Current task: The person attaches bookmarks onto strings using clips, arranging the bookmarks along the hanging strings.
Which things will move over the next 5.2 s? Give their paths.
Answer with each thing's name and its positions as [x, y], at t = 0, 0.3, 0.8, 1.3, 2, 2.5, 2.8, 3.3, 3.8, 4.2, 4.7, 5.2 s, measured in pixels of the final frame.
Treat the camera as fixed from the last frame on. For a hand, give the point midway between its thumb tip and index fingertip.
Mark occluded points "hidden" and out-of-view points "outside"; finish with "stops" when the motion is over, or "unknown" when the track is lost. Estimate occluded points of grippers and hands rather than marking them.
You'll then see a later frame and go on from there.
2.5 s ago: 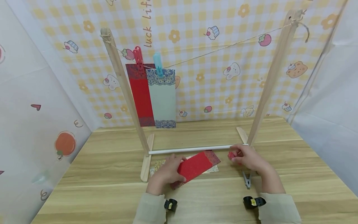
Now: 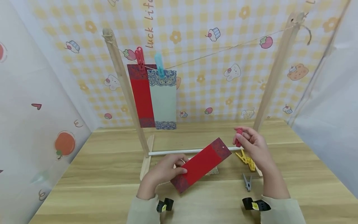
red bookmark: [201, 165] [200, 158] [196, 153] [191, 143] [187, 126] [183, 115] [181, 110] [182, 107] [182, 106] [181, 106] [182, 104] [183, 104]
red clip: [239, 137] [239, 135] [231, 132] [221, 116] [205, 92] [195, 75] [192, 64] [188, 54] [183, 56] [183, 62] [184, 65] [185, 67]
left hand: [186, 170] [185, 166] [183, 162] [179, 155] [175, 141] [172, 131] [171, 127] [173, 123] [174, 122] [173, 122] [175, 120] [175, 119]
right hand: [234, 133] [234, 132] [227, 127] [216, 111] [199, 89] [190, 71] [185, 59] [181, 46] [176, 50] [174, 55] [175, 60] [176, 61]

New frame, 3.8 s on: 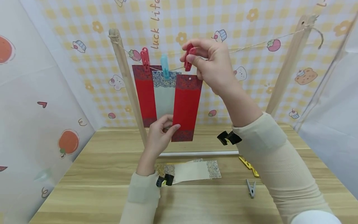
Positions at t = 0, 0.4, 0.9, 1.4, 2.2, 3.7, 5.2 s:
red bookmark: [186, 108] [185, 107] [186, 106] [187, 105] [189, 106] [192, 103] [192, 103]
red clip: [189, 58] [188, 63] [190, 67] stops
left hand: [178, 124] [177, 123] [179, 122] [179, 121] [181, 121] [175, 142] [180, 168]
right hand: [182, 51] [180, 56] [181, 62] [182, 62] [183, 63] [221, 99] [264, 159]

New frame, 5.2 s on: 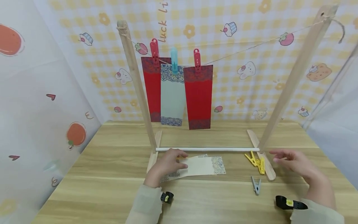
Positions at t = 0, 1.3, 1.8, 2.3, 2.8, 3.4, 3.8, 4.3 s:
yellow clip: [261, 166] [260, 165] [258, 161] [260, 160] [262, 158] [257, 152] [256, 147] [256, 142]
left hand: [185, 163] [183, 170] [184, 171] [184, 170] [185, 166] [185, 166] [186, 168] [188, 170]
right hand: [270, 157] [258, 162] [257, 162] [258, 159] [256, 152] [254, 150] [253, 146] [250, 139]

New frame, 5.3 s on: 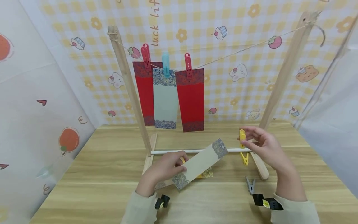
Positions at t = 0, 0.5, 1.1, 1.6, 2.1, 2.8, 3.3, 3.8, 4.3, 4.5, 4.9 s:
cream bookmark with patterned ends: [200, 164] [199, 147] [196, 132] [197, 125] [201, 117] [205, 107] [207, 104] stops
yellow clip: [242, 138] [241, 135] [231, 129] [224, 118] [225, 101] [224, 78] [219, 64] [221, 54] [217, 54] [217, 55] [215, 60]
left hand: [186, 168] [184, 156] [181, 144] [181, 138] [186, 133] [193, 126] [196, 123] stops
right hand: [241, 136] [238, 134] [229, 129] [222, 117] [223, 100] [224, 75] [219, 60] [220, 50] [216, 48] [216, 48] [215, 53]

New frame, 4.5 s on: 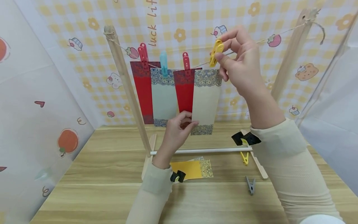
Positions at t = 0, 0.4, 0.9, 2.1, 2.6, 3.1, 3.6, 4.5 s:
yellow clip: [216, 54] [214, 59] [215, 63] [211, 62] stops
left hand: [196, 122] [197, 121] [198, 120] [192, 132] [191, 146] [186, 154] [189, 158] [185, 165]
right hand: [214, 46] [213, 51] [212, 56] [225, 55] [241, 82] [246, 113] [246, 136] [238, 156]

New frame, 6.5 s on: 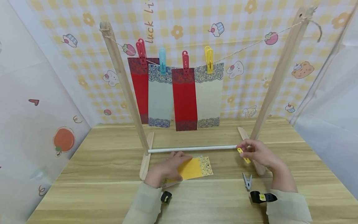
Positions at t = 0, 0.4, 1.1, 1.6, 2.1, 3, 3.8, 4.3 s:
yellow bookmark with patterned ends: [187, 169] [187, 169] [187, 170] [187, 171] [188, 171] [192, 170] [200, 157] [205, 147]
yellow clip: [244, 156] [243, 155] [243, 146] [244, 142] [244, 140] [236, 138] [239, 126] [241, 114]
left hand: [185, 170] [185, 170] [186, 165] [188, 165] [189, 166] [193, 166] [197, 155] [201, 146]
right hand: [238, 153] [237, 151] [240, 141] [241, 138] [240, 136] [232, 134] [236, 122] [238, 112]

